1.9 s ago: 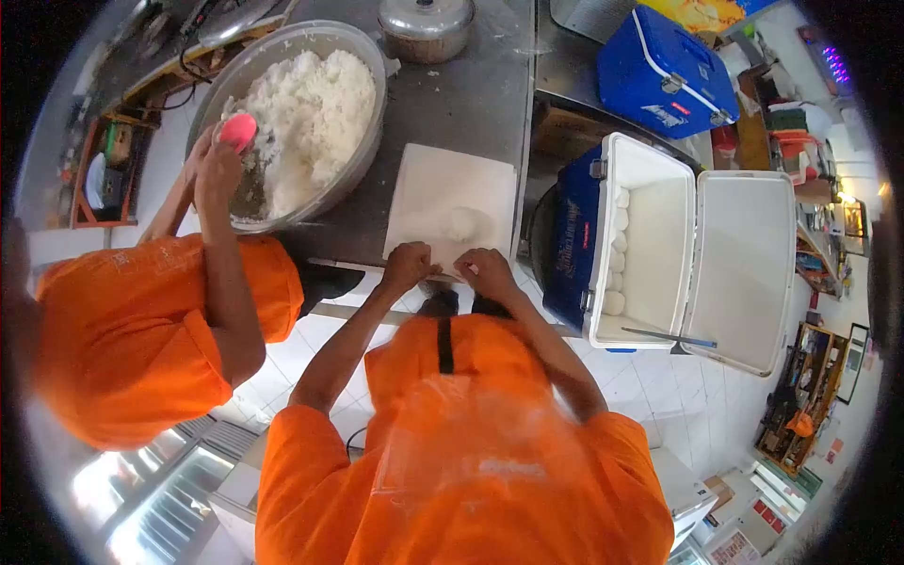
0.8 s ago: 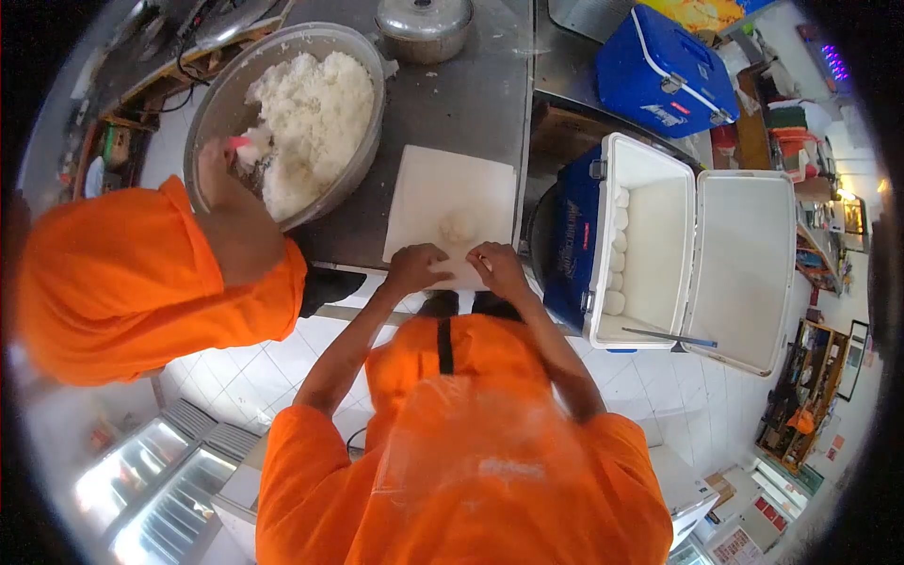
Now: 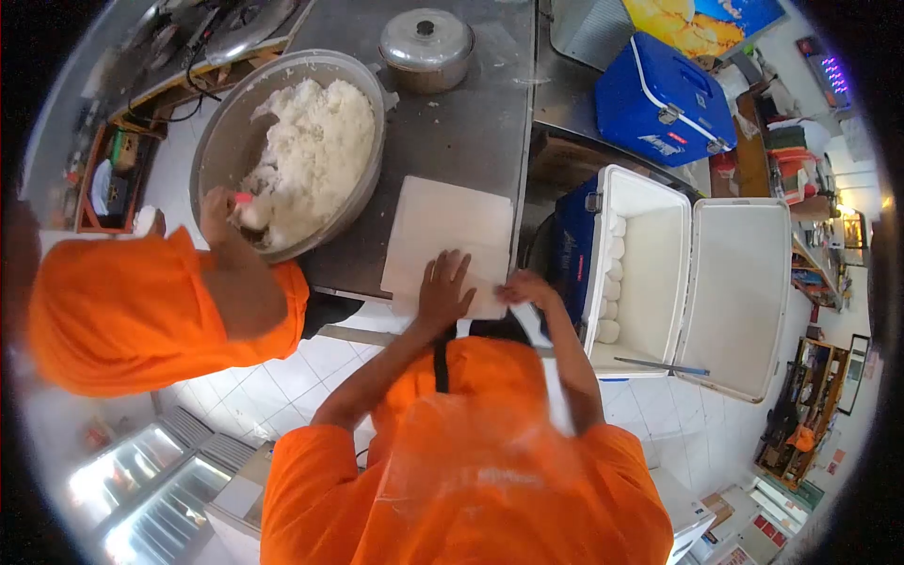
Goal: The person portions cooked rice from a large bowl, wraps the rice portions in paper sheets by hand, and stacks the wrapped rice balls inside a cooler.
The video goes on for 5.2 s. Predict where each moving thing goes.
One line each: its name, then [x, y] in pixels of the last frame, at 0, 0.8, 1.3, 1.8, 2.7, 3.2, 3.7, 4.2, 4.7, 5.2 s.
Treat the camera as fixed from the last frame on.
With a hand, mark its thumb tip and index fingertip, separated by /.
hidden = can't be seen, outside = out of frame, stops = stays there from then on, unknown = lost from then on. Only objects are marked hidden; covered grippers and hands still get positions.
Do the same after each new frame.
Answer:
rice ball with white paper wrapper: [449, 266] [449, 258] [454, 252] [441, 255] [456, 258] [473, 269] [590, 260] [647, 269] [612, 307] [636, 260]
left hand: [469, 286]/[463, 256] [454, 248]/[460, 235] [459, 254]/[453, 231] [403, 262]/[407, 240] [426, 268]/[431, 254] [458, 273]/[463, 260] [580, 249]/[584, 246] [635, 260]/[621, 250] [484, 279]/[477, 271] [422, 308]/[429, 301]
right hand: [501, 282]/[499, 290] [468, 268]/[468, 265] [470, 252]/[460, 234] [482, 274]/[470, 258] [474, 270]/[473, 258] [493, 272]/[492, 261] [609, 271]/[613, 257] [640, 275]/[646, 265] [614, 306]/[616, 293] [518, 287]/[516, 270]

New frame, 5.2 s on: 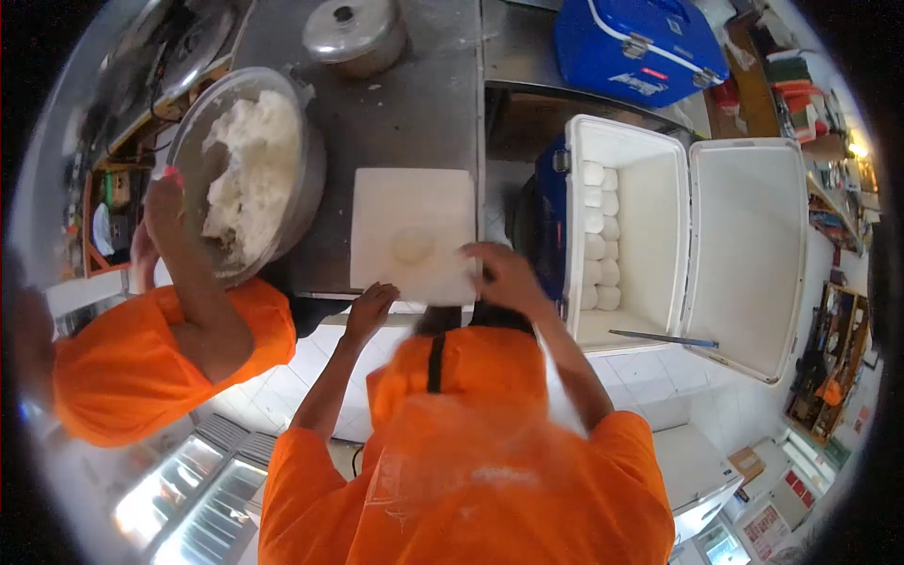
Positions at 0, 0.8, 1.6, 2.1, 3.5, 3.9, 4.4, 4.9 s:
left hand: [391, 300]/[398, 293] [370, 267]/[368, 263] [372, 276]/[370, 270] [419, 279]/[408, 248] [391, 226]/[383, 216] [383, 258]/[388, 247] [393, 255]/[393, 248] [400, 242]/[409, 229]
right hand: [471, 274]/[468, 255] [441, 268]/[445, 261] [446, 274]/[450, 269] [471, 264]/[468, 276] [436, 253]/[445, 245] [433, 277]/[428, 265] [438, 255]/[441, 253] [439, 251]/[434, 239]

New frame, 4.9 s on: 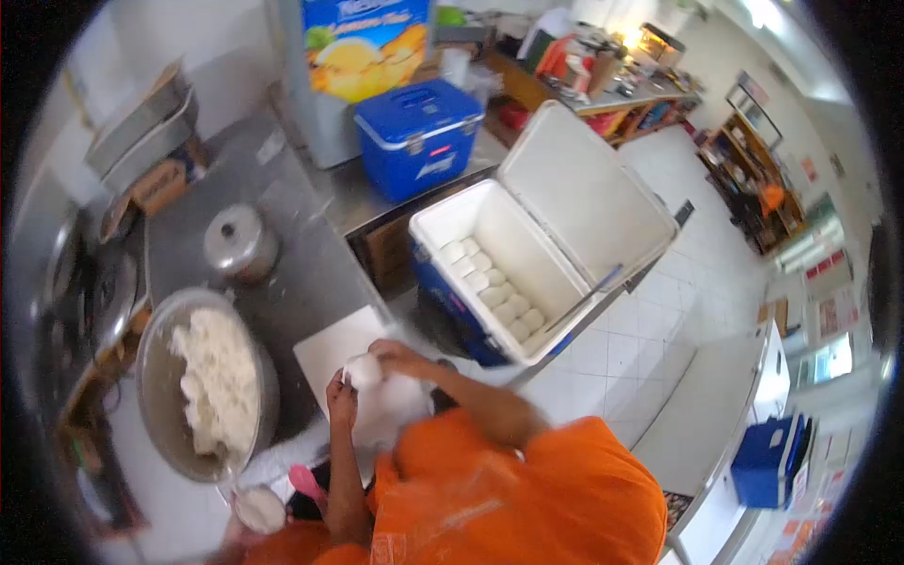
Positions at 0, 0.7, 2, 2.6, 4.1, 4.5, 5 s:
rice ball with white paper wrapper: [363, 371] [404, 305] [505, 286] stops
rice ball with white paper wrapper: hidden hidden [367, 363] [364, 381] [360, 384] [370, 384] [372, 388]
left hand: [352, 376]/[352, 364] [404, 277]/[405, 283] [393, 418]/[391, 403] [390, 413]/[377, 403] [358, 382]/[352, 372] [360, 393]/[350, 384] [365, 407]/[357, 396]
right hand: [382, 364]/[374, 359] [430, 284]/[431, 272] [412, 384]/[399, 376] [406, 389]/[405, 388] [384, 380]/[369, 374] [385, 370]/[382, 366] [396, 379]/[387, 374]

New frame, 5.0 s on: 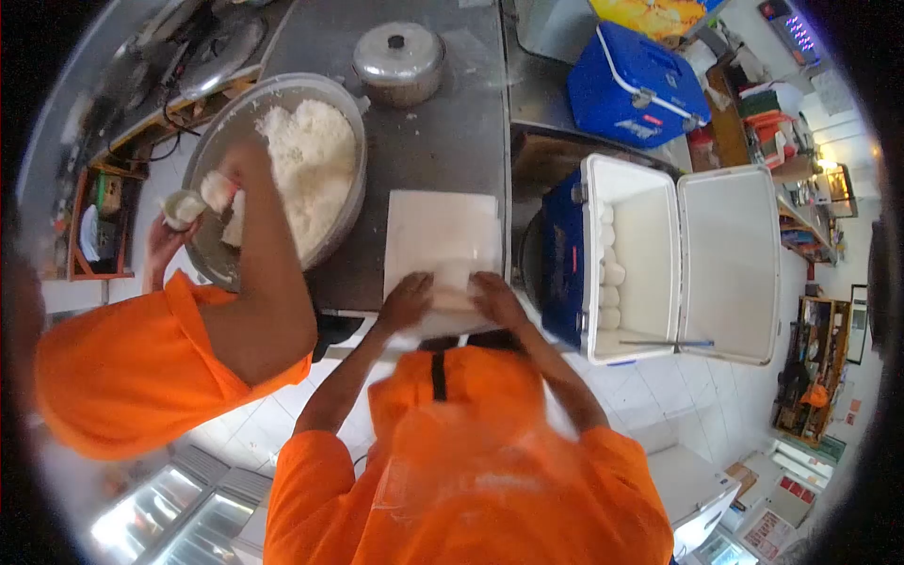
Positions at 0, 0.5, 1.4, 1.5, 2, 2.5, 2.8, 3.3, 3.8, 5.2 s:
rice ball with white paper wrapper: [451, 282] [450, 277] [492, 241] [519, 231] [633, 228] [607, 253] stops
left hand: [431, 295]/[430, 280] [433, 273]/[434, 261] [473, 208]/[484, 220] [511, 203]/[513, 212] [597, 214]/[584, 209] [476, 307]/[464, 294] [433, 320]/[433, 310] [405, 294]/[403, 290] [395, 242]/[395, 244] [401, 264]/[395, 251]
right hand: [478, 288]/[474, 278] [470, 275]/[464, 261] [510, 239]/[505, 227] [524, 228]/[522, 216] [628, 232]/[637, 218] [606, 248]/[613, 236] [525, 273]/[522, 254] [490, 278]/[488, 269] [481, 243]/[484, 247] [461, 263]/[450, 248]

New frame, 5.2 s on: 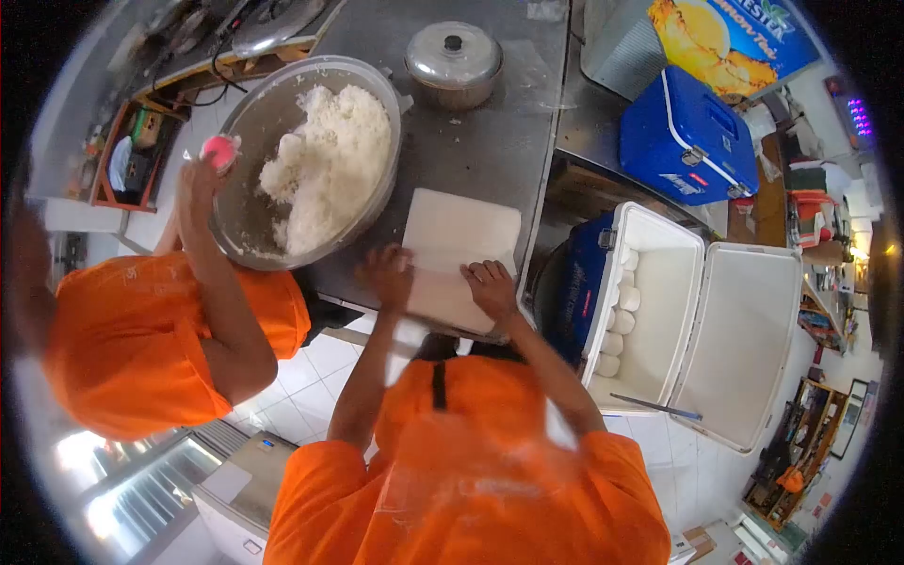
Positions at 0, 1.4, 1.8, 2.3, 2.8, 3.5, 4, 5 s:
rice ball with white paper wrapper: [445, 268] [459, 261] [473, 274] [587, 265] [631, 273] stops
left hand: [413, 271]/[410, 257] [432, 259]/[425, 246] [459, 266]/[460, 259] [595, 239]/[595, 246] [624, 298]/[619, 279] [431, 323]/[437, 306] [431, 307]/[431, 302] [432, 289]/[427, 280]
right hand: [473, 283]/[465, 267] [483, 263]/[484, 250] [493, 276]/[493, 266] [595, 267]/[606, 251] [631, 270]/[647, 263] [470, 320]/[465, 305] [460, 322]/[459, 309] [458, 289]/[457, 284]

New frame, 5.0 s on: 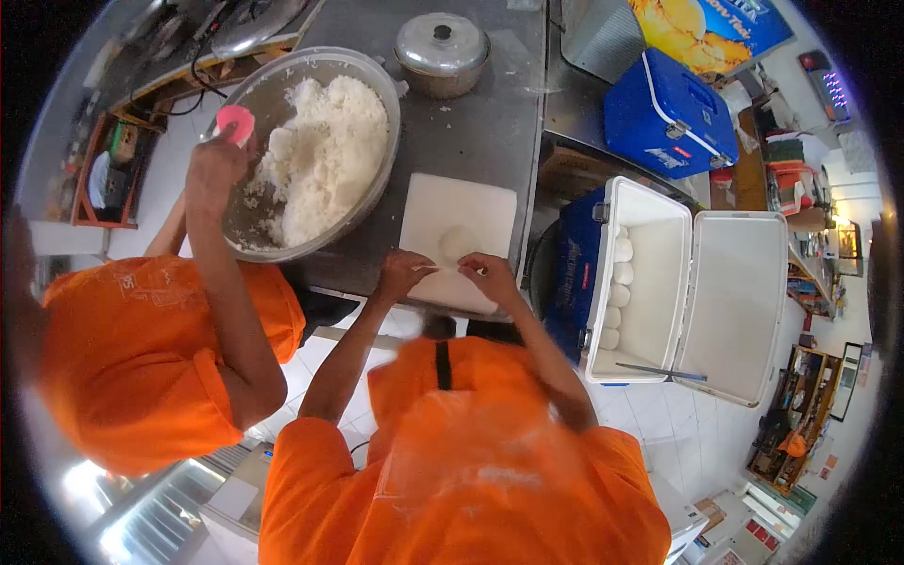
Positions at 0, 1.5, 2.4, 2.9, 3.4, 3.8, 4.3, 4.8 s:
left hand: [436, 271]/[430, 264] [436, 276]/[427, 266] [430, 272]/[428, 266] [415, 231]/[408, 237] [480, 282]/[470, 245] [468, 260]/[467, 238] [424, 243]/[431, 223] [441, 234]/[435, 227]
right hand: [463, 269]/[461, 265] [445, 270]/[440, 257] [457, 278]/[459, 266] [492, 240]/[493, 241] [496, 269]/[493, 273] [463, 198]/[462, 183] [476, 259]/[469, 253] [485, 239]/[486, 234]

